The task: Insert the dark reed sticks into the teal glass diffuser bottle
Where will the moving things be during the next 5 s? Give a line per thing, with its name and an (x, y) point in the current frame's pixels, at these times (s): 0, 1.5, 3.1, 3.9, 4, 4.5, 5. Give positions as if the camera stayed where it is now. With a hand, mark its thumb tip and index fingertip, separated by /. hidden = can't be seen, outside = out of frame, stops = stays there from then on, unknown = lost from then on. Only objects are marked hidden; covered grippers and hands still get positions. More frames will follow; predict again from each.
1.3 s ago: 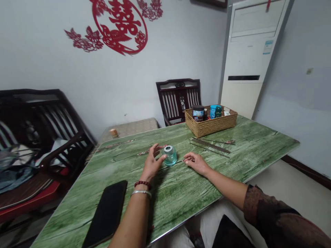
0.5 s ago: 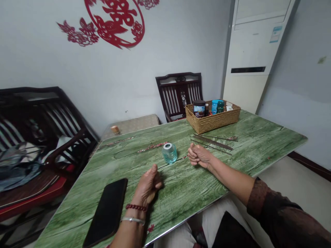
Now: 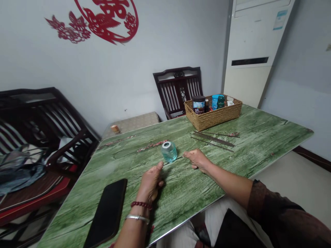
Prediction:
silver ring cap: (167, 145) (167, 146) (166, 146) (151, 157) (152, 161) (152, 163) (151, 164)
left hand: (165, 160)/(157, 173) (154, 144)/(157, 137) (160, 145)/(159, 138) (159, 159)/(152, 155) (159, 166)/(154, 161) (161, 147)/(153, 140) unknown
right hand: (181, 152)/(190, 158) (166, 163)/(168, 147) (166, 163)/(168, 147) (166, 163)/(169, 147) (166, 163)/(169, 147) (166, 163)/(168, 146) (204, 136)/(203, 137)

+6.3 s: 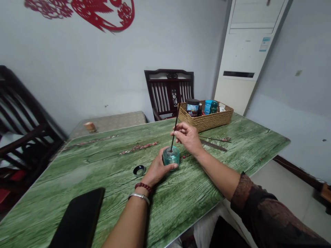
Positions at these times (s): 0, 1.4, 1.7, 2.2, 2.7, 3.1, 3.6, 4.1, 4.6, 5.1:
dark reed stick: (175, 128) (158, 131) (158, 131) (158, 131) (158, 131) (158, 131) (158, 131) (158, 131) hidden hidden
dark reed stick: hidden (201, 148) (197, 138) (181, 118) (162, 130) (162, 130) hidden hidden hidden hidden
dark reed stick: hidden hidden hidden hidden hidden hidden (203, 143) (202, 140) (179, 124) (170, 125)
right hand: (170, 132)/(172, 131) (201, 149)/(201, 148) (200, 139)/(199, 140) (177, 121)/(181, 121) (175, 135)/(175, 134) (209, 138)/(207, 138) (204, 142)/(203, 142) (200, 139)/(199, 140) (176, 122)/(179, 120) (169, 137)/(170, 133)

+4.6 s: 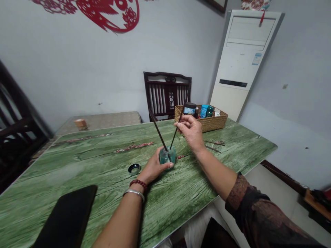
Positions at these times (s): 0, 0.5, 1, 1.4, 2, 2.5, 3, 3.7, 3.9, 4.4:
dark reed stick: (178, 124) (169, 125) (172, 128) stops
dark reed stick: hidden hidden hidden hidden (196, 147) (198, 117) (173, 124) (166, 127) stops
right hand: (176, 122)/(179, 120) (167, 137)/(168, 133) (205, 138)/(202, 137) (203, 146)/(200, 145) (200, 146)/(199, 148) (193, 124)/(194, 121) (166, 133)/(171, 132) (205, 143)/(203, 140) (201, 145)/(202, 144) (199, 148)/(200, 148)

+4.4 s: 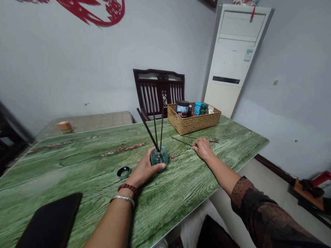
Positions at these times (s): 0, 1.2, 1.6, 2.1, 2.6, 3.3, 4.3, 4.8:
teal glass diffuser bottle: (159, 157) (158, 159) (158, 158) (159, 157) (160, 157) (158, 159) (159, 157) (155, 138)
dark reed stick: (189, 145) (166, 124) (162, 126) hidden hidden hidden hidden hidden
dark reed stick: hidden (204, 142) (204, 142) (204, 142) (199, 144) (160, 125) hidden hidden
left hand: (165, 164)/(160, 149) (165, 165)/(160, 149) (166, 165)/(161, 149) (166, 165)/(160, 150) (166, 164)/(160, 150) (165, 165)/(160, 150) (163, 160)/(156, 149) (156, 141)/(148, 134)
right hand: (193, 147)/(194, 147) (160, 132)/(163, 132) (176, 134)/(174, 134) (198, 139)/(198, 137) (200, 142)/(199, 143) (173, 121)/(176, 119) (175, 140)/(173, 139) (174, 146)/(172, 145)

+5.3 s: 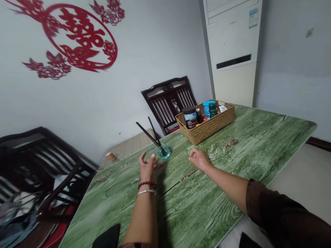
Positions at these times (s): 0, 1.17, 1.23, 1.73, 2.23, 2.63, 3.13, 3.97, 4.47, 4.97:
teal glass diffuser bottle: (164, 153) (164, 153) (164, 153) (167, 160) (180, 180) (181, 176) (181, 176) (181, 178) (178, 177) (177, 177)
silver ring cap: (148, 199) (148, 199) (148, 199) (148, 199) (148, 199) (148, 195) (148, 190) (171, 174) stops
bunch of dark reed sticks: (153, 136) (153, 136) (153, 136) (153, 136) (163, 157) (187, 133) (207, 150) (208, 153) stops
right hand: (190, 159)/(190, 157) (177, 153)/(176, 149) (176, 153)/(176, 150) (170, 155)/(174, 147) (166, 166)/(166, 170) (178, 137)/(176, 143) (206, 151)/(208, 149) (184, 192)/(176, 172) (175, 191)/(174, 172) (175, 191)/(174, 173)

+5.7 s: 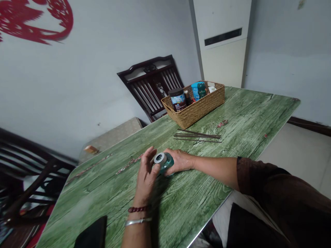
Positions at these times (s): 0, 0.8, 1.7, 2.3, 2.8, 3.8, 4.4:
silver ring cap: (159, 158) (156, 160) (151, 161) (158, 162) stops
left hand: (160, 162)/(154, 148) (165, 159)/(154, 156) (159, 161)/(149, 156) (167, 163)/(158, 158) (159, 165)/(157, 154) (164, 164)/(154, 151) (162, 165)/(156, 151)

